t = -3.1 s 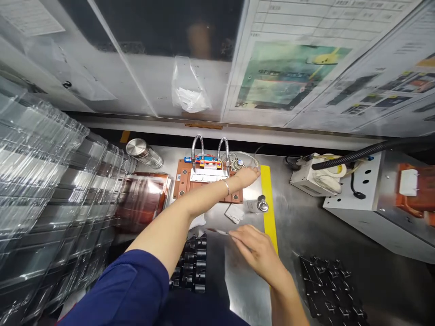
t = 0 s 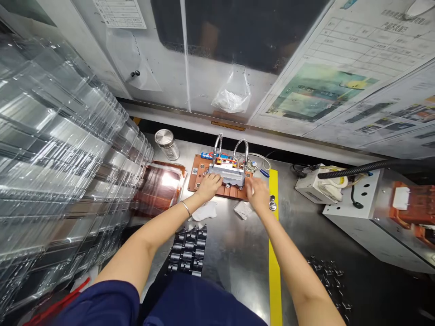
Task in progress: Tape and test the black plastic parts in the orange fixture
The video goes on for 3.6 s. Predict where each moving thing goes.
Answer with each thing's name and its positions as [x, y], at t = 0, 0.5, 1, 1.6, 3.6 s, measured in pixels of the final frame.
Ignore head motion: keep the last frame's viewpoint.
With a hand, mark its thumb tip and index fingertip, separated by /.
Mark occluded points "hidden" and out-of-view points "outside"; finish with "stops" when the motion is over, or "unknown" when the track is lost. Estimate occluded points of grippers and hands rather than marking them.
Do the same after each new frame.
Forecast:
blue-handled valve lever: [264, 173] [266, 159] [264, 159] [259, 172] [266, 167]
left hand: [218, 184]/[223, 181] [218, 185]/[223, 179] [218, 185]/[223, 179] [217, 180]/[218, 174] [168, 221]/[168, 203]
right hand: [248, 185]/[248, 179] [268, 162]/[266, 161] [268, 161]/[264, 159] [257, 175]/[259, 167] [171, 195]/[177, 195]

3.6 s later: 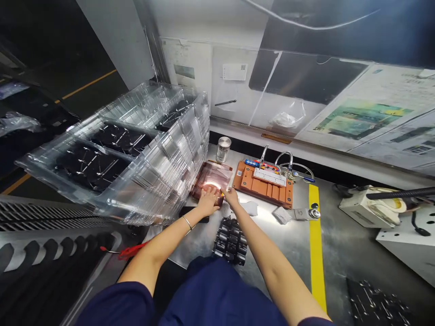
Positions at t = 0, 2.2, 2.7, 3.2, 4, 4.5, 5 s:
right hand: [222, 188]/[226, 190] outside unknown

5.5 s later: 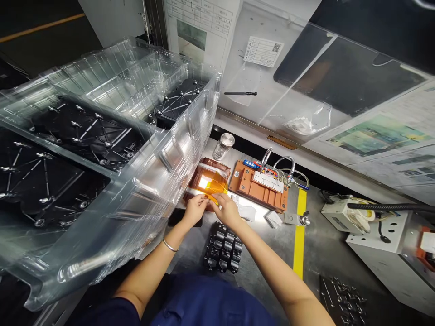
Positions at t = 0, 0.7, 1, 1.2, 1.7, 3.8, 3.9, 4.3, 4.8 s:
amber tape strip: [213, 191] [215, 194] [215, 194] [218, 196] [303, 234] [274, 187] stops
left hand: [208, 201]/[209, 199] [215, 208]/[218, 209] [216, 208]/[218, 210] [211, 202]/[209, 205] unknown
right hand: [210, 203]/[209, 197] [216, 207]/[214, 212] [217, 204]/[214, 210] [224, 201]/[221, 206] [306, 235]/[304, 236] [284, 197]/[283, 199] [284, 196]/[284, 199] [282, 194]/[283, 197] [281, 193]/[283, 196]

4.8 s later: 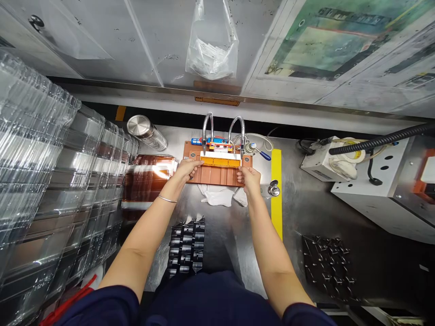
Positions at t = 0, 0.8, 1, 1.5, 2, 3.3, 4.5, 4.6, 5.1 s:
amber tape strip: [221, 162] [220, 162] [221, 163] [220, 162] [219, 163] hidden outside outside hidden
black plastic part: [198, 244] [198, 244] [198, 244] [198, 244] [197, 245] [222, 165] [197, 324] outside [188, 304]
blue-handled valve lever: [265, 156] [265, 156] [265, 156] [265, 156] [265, 156] [268, 145] stops
left hand: [203, 162]/[198, 164] [204, 163]/[197, 165] [205, 162]/[197, 165] [206, 164]/[198, 165] [196, 180]/[193, 183] [214, 173]/[217, 168] outside/[170, 301] outside/[168, 308] outside
right hand: [239, 167]/[241, 170] [238, 166]/[242, 170] [238, 167]/[242, 170] [237, 166]/[241, 170] [191, 256]/[200, 232] [267, 149]/[266, 146] [256, 321]/[252, 297] outside [204, 307]/[200, 299]

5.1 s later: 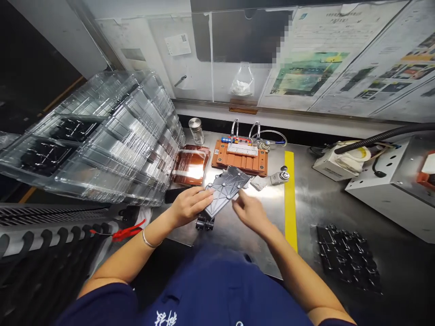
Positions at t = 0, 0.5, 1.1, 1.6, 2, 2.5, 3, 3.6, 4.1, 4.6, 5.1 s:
amber tape strip: [170, 142] [111, 91] hidden hidden hidden hidden hidden hidden hidden hidden hidden
amber tape strip: hidden hidden hidden hidden [187, 168] [184, 164] [252, 170] [261, 186] [271, 168] [255, 177] [243, 153]
black plastic part: [225, 189] [101, 83] [78, 93] [78, 93] [78, 93] [78, 93] [78, 93] hidden hidden hidden hidden
blue-handled valve lever: [279, 142] [279, 142] [279, 142] [279, 142] [279, 142] [279, 142] [279, 142] [279, 142] [279, 142] [284, 150] [279, 149]
left hand: [204, 207]/[214, 203] [98, 108]/[76, 92] [87, 143]/[88, 119] unknown
right hand: [231, 205]/[228, 204] [208, 194]/[205, 190] [191, 185]/[188, 173] [189, 181]/[188, 173] [188, 186]/[188, 179] [192, 174]/[192, 180] [263, 171]/[265, 174] [269, 191]/[264, 191] [275, 183]/[268, 183] [262, 181]/[256, 183] [258, 158]/[259, 160]

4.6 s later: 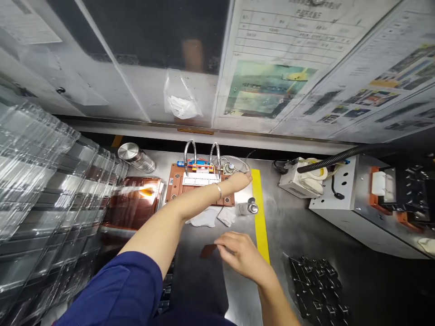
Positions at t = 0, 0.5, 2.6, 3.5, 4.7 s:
amber tape strip: [209, 251] [198, 191] [197, 183] hidden hidden
black plastic part: [167, 288] [167, 288] [167, 277] [200, 188] [200, 217]
left hand: [248, 181]/[250, 181] [186, 192]/[181, 195] [171, 200]/[171, 204] [193, 196]/[198, 192] [186, 228]/[178, 211]
right hand: [221, 244]/[213, 247] [219, 192]/[220, 192] [159, 284]/[176, 253] [214, 197]/[213, 188] [213, 226]/[224, 206]

